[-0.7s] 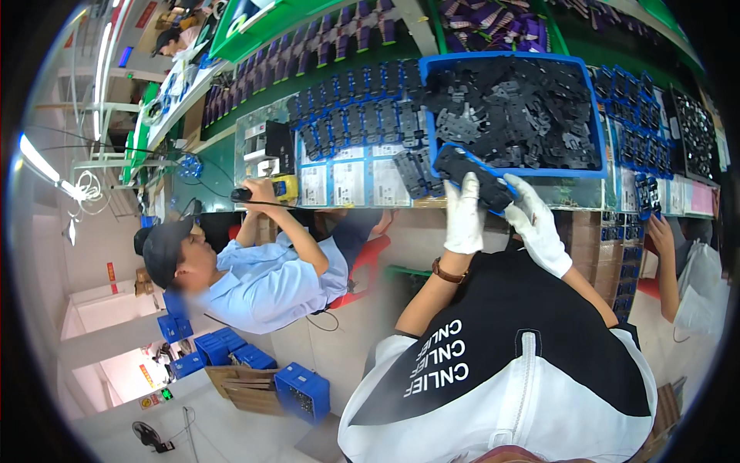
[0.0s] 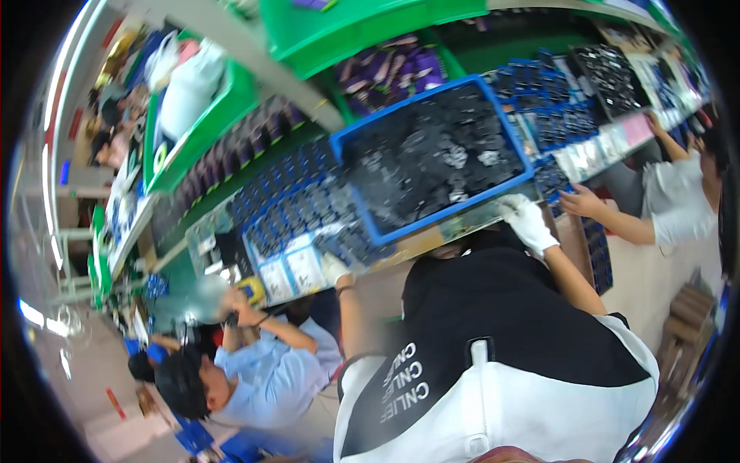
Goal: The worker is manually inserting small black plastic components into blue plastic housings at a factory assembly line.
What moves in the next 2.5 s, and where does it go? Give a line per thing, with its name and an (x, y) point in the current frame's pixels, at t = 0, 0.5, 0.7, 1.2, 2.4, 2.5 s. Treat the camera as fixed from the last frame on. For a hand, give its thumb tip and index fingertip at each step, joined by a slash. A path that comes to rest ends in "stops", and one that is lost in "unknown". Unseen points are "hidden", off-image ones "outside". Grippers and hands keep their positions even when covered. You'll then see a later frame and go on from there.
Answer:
blue housing with black inserts: (549, 183) (549, 183) (544, 187) (510, 238) (355, 274) (355, 275)
left hand: (328, 251)/(322, 249) (325, 254)/(321, 254) (340, 247)/(332, 247) (492, 244)/(482, 215) (348, 248)/(365, 224) (346, 251)/(363, 225)
right hand: (504, 210)/(503, 202) (542, 200)/(540, 208) (541, 202)/(539, 208) (521, 240)/(520, 250) (436, 186)/(422, 174) (436, 186)/(422, 171)

